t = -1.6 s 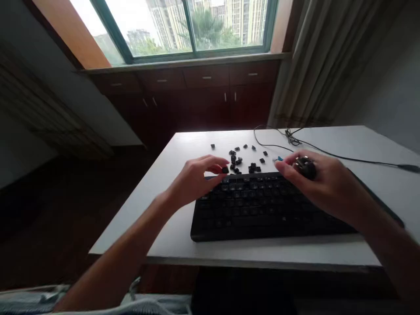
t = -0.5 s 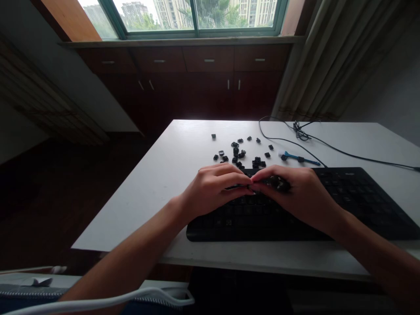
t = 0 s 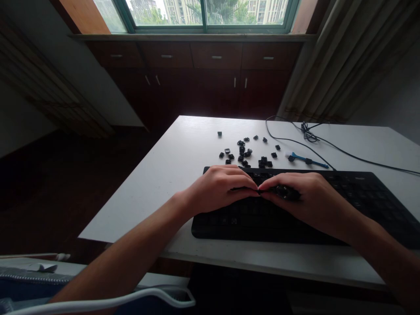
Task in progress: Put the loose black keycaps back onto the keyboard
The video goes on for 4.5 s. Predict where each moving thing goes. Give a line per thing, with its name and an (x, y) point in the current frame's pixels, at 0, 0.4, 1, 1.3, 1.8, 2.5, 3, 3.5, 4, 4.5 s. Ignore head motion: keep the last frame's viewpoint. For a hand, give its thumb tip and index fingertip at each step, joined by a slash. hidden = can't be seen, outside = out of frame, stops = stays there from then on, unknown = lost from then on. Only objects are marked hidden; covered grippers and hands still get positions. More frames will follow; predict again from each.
dark stubby hand tool: (286, 192) (288, 196) (286, 204) (286, 204) (287, 201) (330, 173) (296, 181) (294, 142) (289, 154) (277, 159)
black keycap: (221, 155) (221, 155) (221, 155) (221, 155) (221, 155) (221, 155) (221, 155) (221, 155) (221, 152) (230, 138)
left hand: (257, 195)/(261, 192) (251, 189)/(258, 187) (234, 211)/(260, 207) (235, 212)/(259, 206) (234, 206)/(258, 198) (226, 174)/(241, 167) (217, 156)/(225, 146) (224, 150)/(228, 146) (224, 154)/(222, 153) (226, 134)/(233, 135)
right hand: (269, 196)/(262, 192) (270, 200)/(262, 191) (271, 206)/(259, 200) (268, 206)/(259, 199) (268, 204)/(263, 199) (281, 171)/(309, 198) (252, 171)/(278, 208) (268, 141)/(270, 137) (267, 151)/(270, 154) (260, 160)/(258, 148)

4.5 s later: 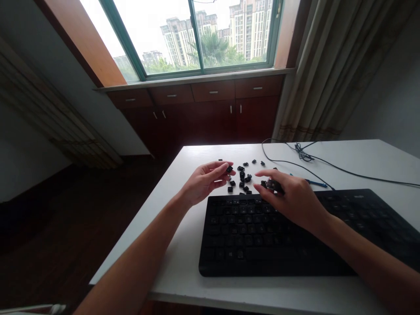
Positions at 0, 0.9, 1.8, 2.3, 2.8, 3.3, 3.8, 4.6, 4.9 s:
dark stubby hand tool: (274, 186) (273, 193) (276, 189) (269, 197) (271, 196) (295, 176) (264, 171) (297, 172) (297, 173)
black keycap: (230, 169) (232, 174) (252, 188) (251, 200) (252, 202) hidden hidden hidden hidden
left hand: (226, 166)/(233, 164) (231, 181)/(233, 170) (247, 192)/(251, 185) (249, 203)/(253, 199) (250, 203)/(255, 203) (242, 186)/(247, 183) (225, 173)/(229, 169) (234, 190)/(235, 186) (238, 187)/(242, 183)
right hand: (259, 188)/(256, 176) (258, 193)/(251, 183) (258, 193)/(256, 187) (257, 202)/(254, 199) (259, 202)/(255, 199) (265, 171)/(285, 192) (238, 169)/(257, 190) (270, 166)/(287, 188) (271, 166)/(286, 188)

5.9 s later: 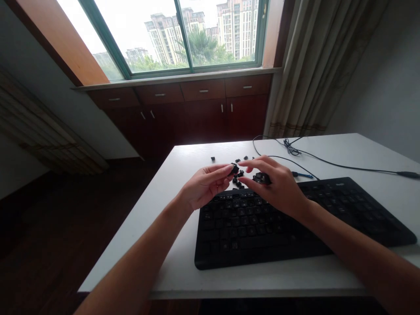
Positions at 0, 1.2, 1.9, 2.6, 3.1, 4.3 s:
dark stubby hand tool: (262, 179) (281, 213) (288, 225) (289, 232) (317, 184) (270, 174)
black keycap: (235, 169) (261, 206) (264, 215) (265, 215) hidden hidden
left hand: (230, 168)/(235, 168) (241, 193)/(248, 189) (247, 203)/(257, 203) (247, 203)/(257, 203) (238, 181)/(239, 173) (231, 169)/(237, 169)
right hand: (244, 181)/(240, 165) (268, 217)/(260, 206) (279, 226)/(266, 224) (282, 229)/(266, 228) (269, 177)/(301, 215) (249, 174)/(257, 179)

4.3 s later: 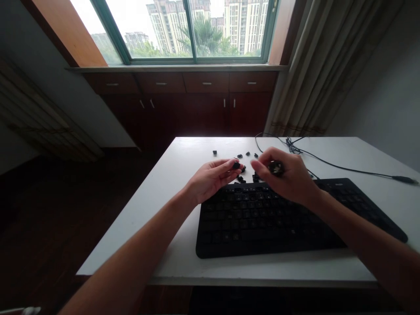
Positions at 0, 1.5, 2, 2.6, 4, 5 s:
dark stubby hand tool: (276, 168) (266, 180) (266, 181) (269, 187) (241, 200) (240, 180)
black keycap: (236, 165) (248, 174) (247, 174) (244, 177) (224, 198) hidden
left hand: (235, 162)/(240, 162) (243, 174)/(248, 165) (243, 173)/(247, 166) (243, 176)/(246, 161) (217, 162)/(222, 160) (216, 162)/(221, 159)
right hand: (254, 167)/(261, 173) (252, 181)/(245, 170) (252, 181)/(247, 171) (253, 186)/(247, 180) (233, 203)/(228, 203) (217, 184)/(230, 195)

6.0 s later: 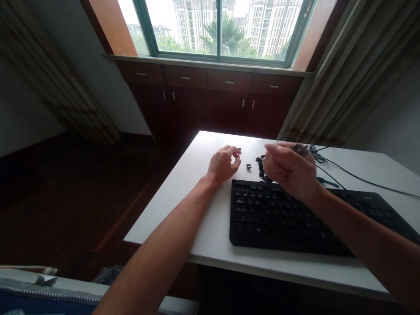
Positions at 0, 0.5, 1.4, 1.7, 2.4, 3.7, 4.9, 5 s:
dark stubby hand tool: (301, 151) (310, 166) (300, 174) (297, 175) (295, 174) (305, 173) (287, 188) (286, 188)
black keycap: hidden hidden hidden hidden (259, 168) (284, 165) (267, 183) (267, 184)
left hand: (239, 158)/(242, 155) (252, 166)/(248, 162) (264, 178)/(267, 167) (265, 177)/(268, 166) (261, 173)/(266, 168) (282, 166)/(282, 163) (268, 183)/(264, 183) (266, 184)/(264, 184)
right hand: (267, 145)/(286, 171) (296, 167)/(296, 168) (287, 177)/(287, 180) (286, 177)/(284, 179) (287, 175)/(285, 174) (288, 173)/(284, 163) (278, 189)/(270, 188) (277, 191)/(269, 189)

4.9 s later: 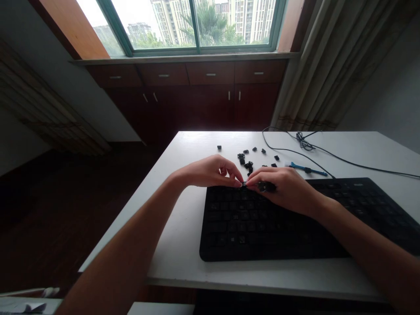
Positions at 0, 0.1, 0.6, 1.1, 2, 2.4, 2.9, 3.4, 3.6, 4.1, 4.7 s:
dark stubby hand tool: (266, 186) (266, 187) (265, 190) (280, 152) (276, 161) (273, 167) (293, 151) (293, 156) (294, 156) (295, 152) (285, 184)
black keycap: hidden hidden hidden hidden hidden (260, 175) (266, 152) (267, 147) (268, 146) (272, 158) (265, 184)
black keycap: hidden hidden hidden hidden hidden hidden hidden hidden (244, 147) (254, 158) (261, 169)
left hand: (242, 185)/(242, 183) (240, 187)/(241, 185) (237, 188)/(240, 186) (230, 150)/(231, 151) (233, 173)/(235, 166) (248, 170)/(257, 167) (248, 175)/(252, 173) (251, 156)/(254, 151) (240, 146)/(245, 143) (253, 159)/(256, 154) (266, 177)/(266, 167)
right hand: (257, 189)/(248, 188) (256, 191)/(248, 190) (256, 193)/(248, 193) (251, 146)/(275, 173) (261, 169)/(262, 166) (262, 176)/(261, 175) (272, 148)/(259, 152) (272, 147)/(262, 142) (273, 143)/(263, 143) (275, 159)/(268, 155) (274, 190)/(267, 185)

